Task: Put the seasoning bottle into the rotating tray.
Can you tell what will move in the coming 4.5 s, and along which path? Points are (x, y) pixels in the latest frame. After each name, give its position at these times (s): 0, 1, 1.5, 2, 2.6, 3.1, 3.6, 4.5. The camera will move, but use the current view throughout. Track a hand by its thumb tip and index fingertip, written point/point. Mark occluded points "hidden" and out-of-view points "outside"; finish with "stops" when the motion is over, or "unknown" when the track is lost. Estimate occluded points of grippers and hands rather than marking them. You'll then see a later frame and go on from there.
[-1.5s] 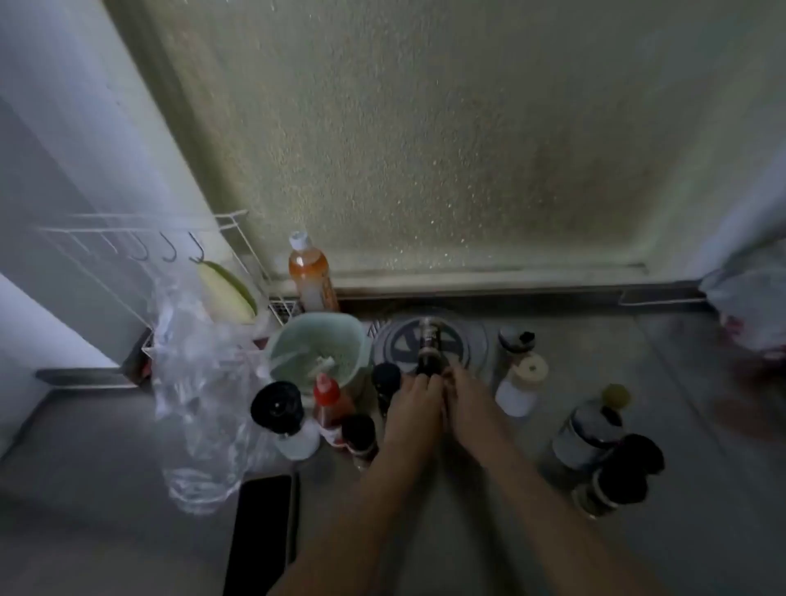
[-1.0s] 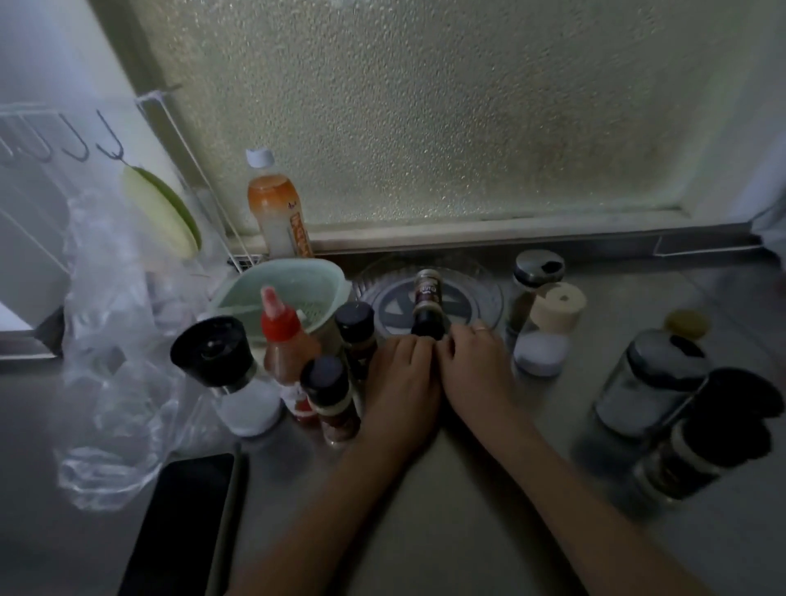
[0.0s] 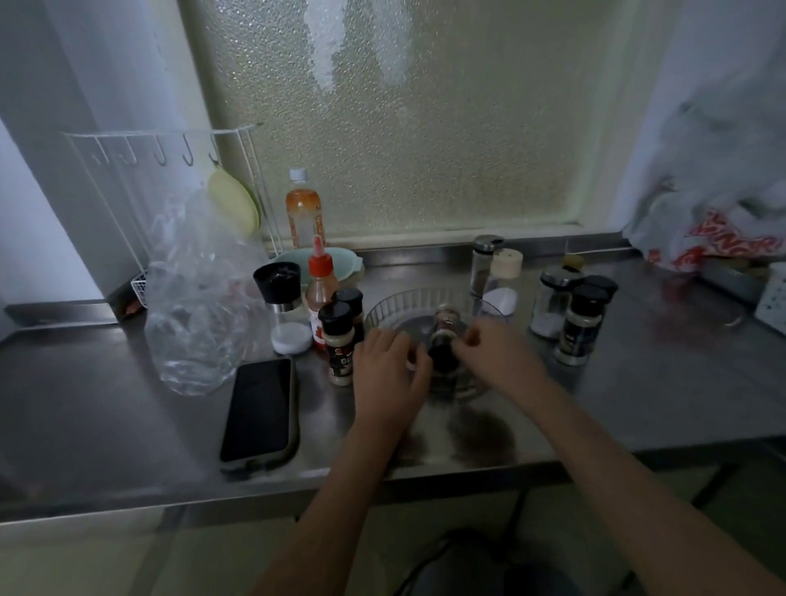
black-capped spice jar with dark label: (443, 340) (417, 283) stops
black-capped spice jar with red and black label: (339, 343) (367, 325) (422, 317) (394, 305) stops
black-capped spice jar with red and black label: (351, 310) (351, 310) (351, 310) (351, 323) (349, 310) (338, 311) (419, 332) (424, 308)
black-capped jar of pale spice: (580, 326) (580, 326) (580, 326) (580, 326) (585, 315) (453, 312) (446, 305) (446, 305)
left hand: (418, 347)/(410, 362) (391, 323)/(356, 312) (416, 340)/(389, 297) (366, 336)/(338, 331) (366, 314)/(347, 311) (361, 312)/(346, 319) (420, 341)/(400, 316) (340, 347)/(312, 329)
right hand: (459, 339)/(468, 346) (402, 330)/(393, 305) (401, 315)/(413, 297) (478, 299)/(499, 290) (559, 321)/(590, 326) (438, 324)/(458, 311) (392, 341)/(407, 307) (572, 308)/(620, 298)

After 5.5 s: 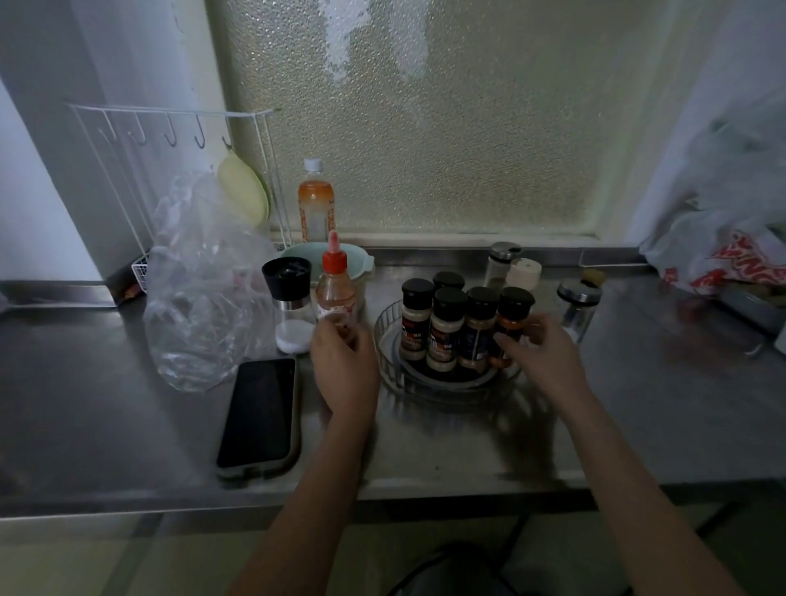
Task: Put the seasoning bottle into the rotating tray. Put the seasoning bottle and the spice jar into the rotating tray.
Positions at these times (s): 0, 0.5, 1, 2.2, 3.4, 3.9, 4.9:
clear round rotating tray: (447, 354) (447, 354) (447, 354) (465, 360) (465, 358) (458, 359) (457, 359)
black-capped jar of orange spice: (508, 327) (399, 289) stops
sauce bottle with red nozzle cap: (335, 292) (338, 285) (424, 320) (474, 249) stops
black-topped glass salt grinder: (291, 305) (291, 305) (291, 305) (293, 300) (407, 309) (432, 263) (432, 263)
steel-lidded glass shaker of white powder: (574, 312) (574, 312) (574, 312) (574, 312) (574, 312) (576, 312) (410, 331)
left hand: (360, 326)/(352, 327) (352, 249)/(332, 264) (420, 259)/(411, 282) (319, 289)/(276, 281) (423, 332)/(390, 303) (390, 352)/(375, 312) (373, 337)/(375, 323)
right hand: (497, 333)/(517, 319) (529, 345)/(545, 333) (521, 354)/(531, 347) (480, 384)/(498, 390) (574, 327)/(606, 316) (549, 317)/(582, 319) (526, 260)/(549, 241)

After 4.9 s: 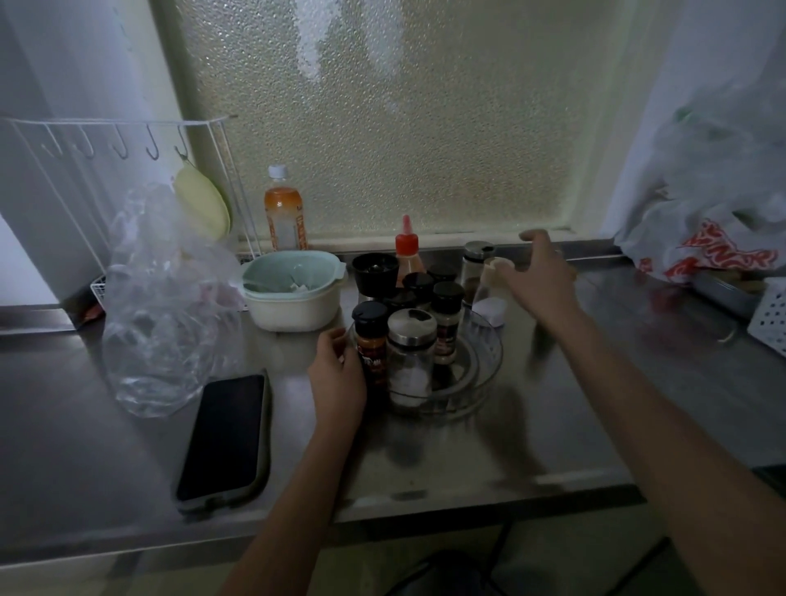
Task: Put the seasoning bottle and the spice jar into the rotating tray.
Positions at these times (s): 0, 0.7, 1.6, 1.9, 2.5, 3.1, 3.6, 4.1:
cream-lidded salt shaker: (493, 292) (484, 328) (420, 359) stops
steel-lidded glass shaker of brown spice: (474, 269) (474, 269) (475, 267) (468, 267) (487, 318) (459, 350) stops
small dark bottle with yellow cap: (562, 285) (562, 285) (562, 285) (562, 285) (562, 285) (559, 297) (543, 291) (504, 336)
left hand: (346, 348)/(347, 333) (340, 341)/(349, 334) (349, 344)/(358, 319) (349, 342)/(357, 318) (348, 345)/(348, 317) (347, 344)/(343, 320) stops
right hand: (497, 260)/(520, 239) (473, 306)/(498, 274) (463, 277)/(481, 239) (456, 264)/(468, 254) (470, 299)/(488, 283) (542, 291)/(566, 268) (528, 289)/(541, 292) (484, 338)/(497, 321)

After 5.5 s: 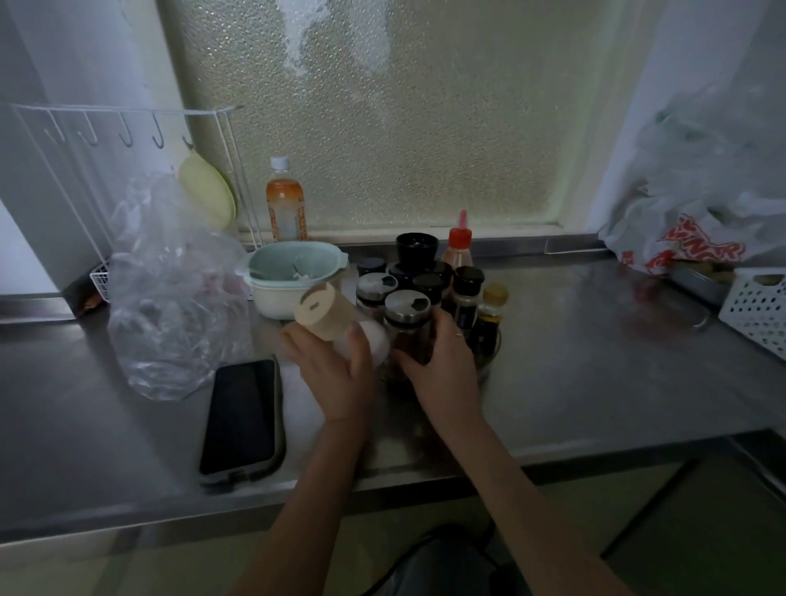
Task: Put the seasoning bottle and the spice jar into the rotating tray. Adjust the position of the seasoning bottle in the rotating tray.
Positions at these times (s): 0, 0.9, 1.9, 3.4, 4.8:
black-capped jar of orange spice: (371, 269) (371, 269) (371, 269) (390, 327) (351, 310)
black-topped glass salt grinder: (416, 256) (416, 256) (416, 256) (374, 270) (407, 319)
cream-lidded salt shaker: (343, 327) (428, 353) (469, 332) (475, 274) (475, 274)
steel-lidded glass shaker of brown spice: (408, 334) (488, 301) stops
left hand: (350, 318)/(324, 323) (420, 348)/(404, 330) (340, 317)/(345, 322) (402, 340)/(376, 318) (367, 313)/(352, 305)
right hand: (390, 347)/(422, 305) (406, 392)/(434, 340) (461, 355)/(480, 320) (352, 266)/(380, 232) (385, 298)/(393, 253)

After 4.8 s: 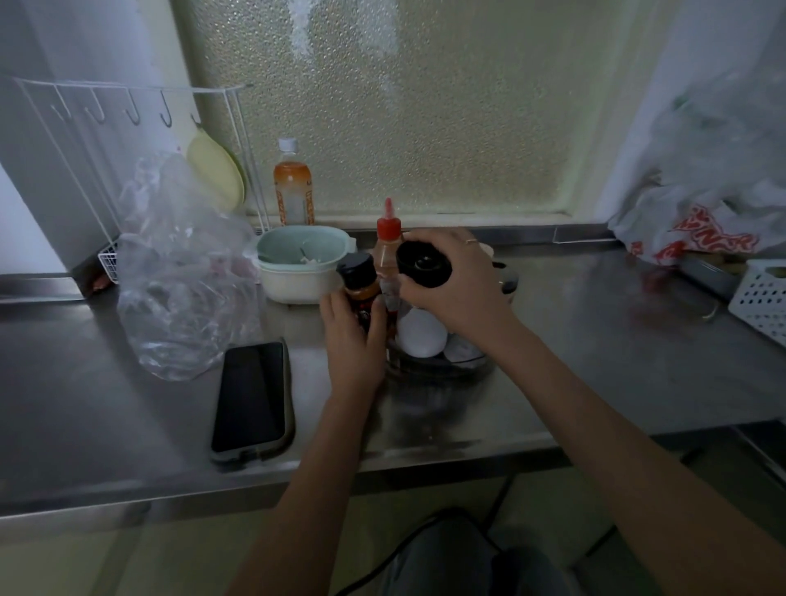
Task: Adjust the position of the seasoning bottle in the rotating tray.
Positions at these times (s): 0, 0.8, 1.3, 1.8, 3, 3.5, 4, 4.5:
black-capped jar of orange spice: (362, 292) (378, 294) (389, 302) (369, 298) (401, 291) (377, 295) stops
sauce bottle with red nozzle cap: (388, 258) (388, 258) (388, 258) (388, 258) (451, 270) (404, 292) stops
black-topped glass salt grinder: (422, 301) (435, 320) (464, 318) (471, 324) (471, 324) (471, 324) (483, 301) (497, 294)
left hand: (377, 297)/(362, 289) (388, 303)/(376, 299) (398, 312)/(385, 303) (381, 308)/(366, 298) (404, 311)/(390, 291) (431, 323)/(397, 307) (423, 323)/(394, 301) (422, 327)/(395, 302)
right hand: (396, 282)/(404, 237) (412, 295)/(428, 254) (435, 270)/(443, 251) (400, 291)/(413, 267) (454, 196)/(453, 202) (392, 245)/(401, 236) (447, 327)/(493, 295) (457, 312)/(501, 295)

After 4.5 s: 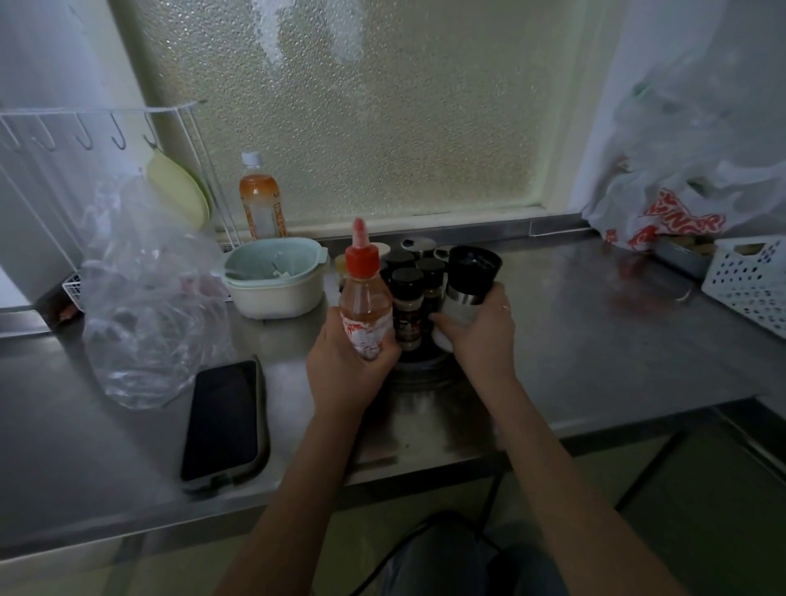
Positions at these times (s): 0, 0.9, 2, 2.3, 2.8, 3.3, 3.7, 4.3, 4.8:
black-capped spice jar with red and black label: (408, 310) (408, 310) (408, 310) (408, 310) (408, 310) (408, 310) (411, 315) (414, 321) (418, 325)
black-capped jar of pale spice: (430, 280) (430, 280) (415, 280) (401, 297) stops
black-capped jar of orange spice: (313, 313) (313, 313) (313, 313) (313, 313) (313, 313) (313, 313) (313, 313) (313, 313) (326, 326)
sauce bottle with red nozzle cap: (366, 302) (354, 307) (358, 308) (359, 306) (353, 302) (356, 305) (409, 330) (491, 292) (462, 302)
black-topped glass salt grinder: (464, 295) (456, 312) (456, 312) (454, 302) (463, 290) (457, 281) stops
left hand: (391, 334)/(363, 311) (382, 328)/(351, 317) (385, 327)/(356, 310) (385, 325)/(356, 307) (379, 323)/(355, 311) (383, 325)/(353, 313) (420, 347)/(390, 327) (432, 322)/(398, 305) (388, 326)/(372, 325)
right hand: (429, 315)/(472, 295) (442, 235)/(445, 218) (413, 276)/(414, 256) (424, 296)/(440, 235) (441, 317)/(467, 296) (471, 302)/(498, 284) (370, 352)/(410, 304) (465, 296)/(501, 271) (440, 337)/(487, 292)

